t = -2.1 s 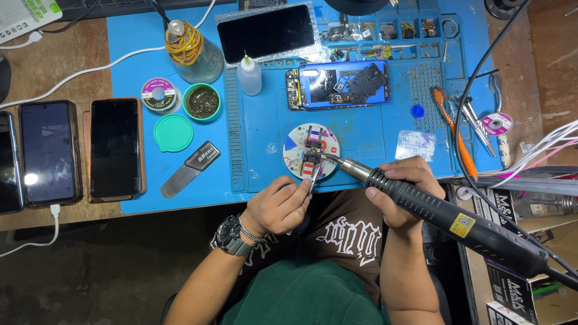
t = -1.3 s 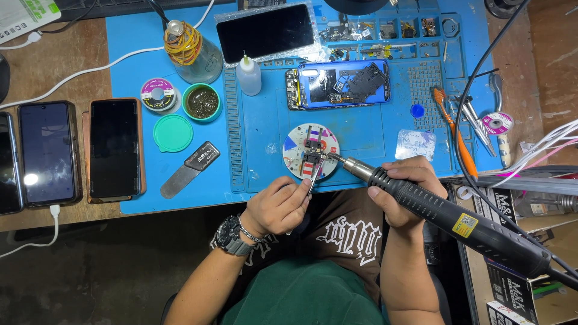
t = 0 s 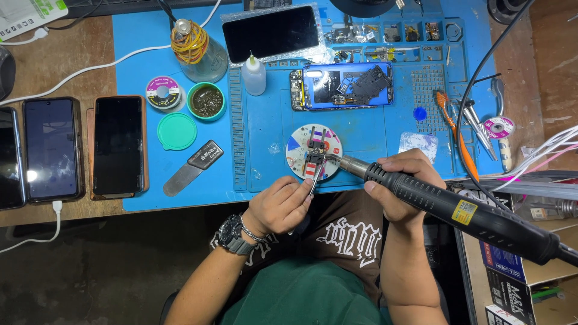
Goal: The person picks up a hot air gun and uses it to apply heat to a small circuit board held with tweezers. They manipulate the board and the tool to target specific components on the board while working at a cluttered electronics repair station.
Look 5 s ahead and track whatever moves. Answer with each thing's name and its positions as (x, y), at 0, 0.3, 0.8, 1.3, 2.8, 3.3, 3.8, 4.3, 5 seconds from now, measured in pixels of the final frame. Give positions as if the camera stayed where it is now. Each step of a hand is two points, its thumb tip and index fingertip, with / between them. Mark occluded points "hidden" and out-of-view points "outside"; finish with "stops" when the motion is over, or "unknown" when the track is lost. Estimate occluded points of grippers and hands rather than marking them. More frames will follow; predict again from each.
metal tweezers: (316, 178) (316, 177) (315, 178) (315, 179) (226, 189) stops
left hand: (309, 200)/(311, 198) (310, 199)/(310, 198) (308, 200)/(310, 199) (308, 201)/(309, 198) (234, 182)/(227, 187) stops

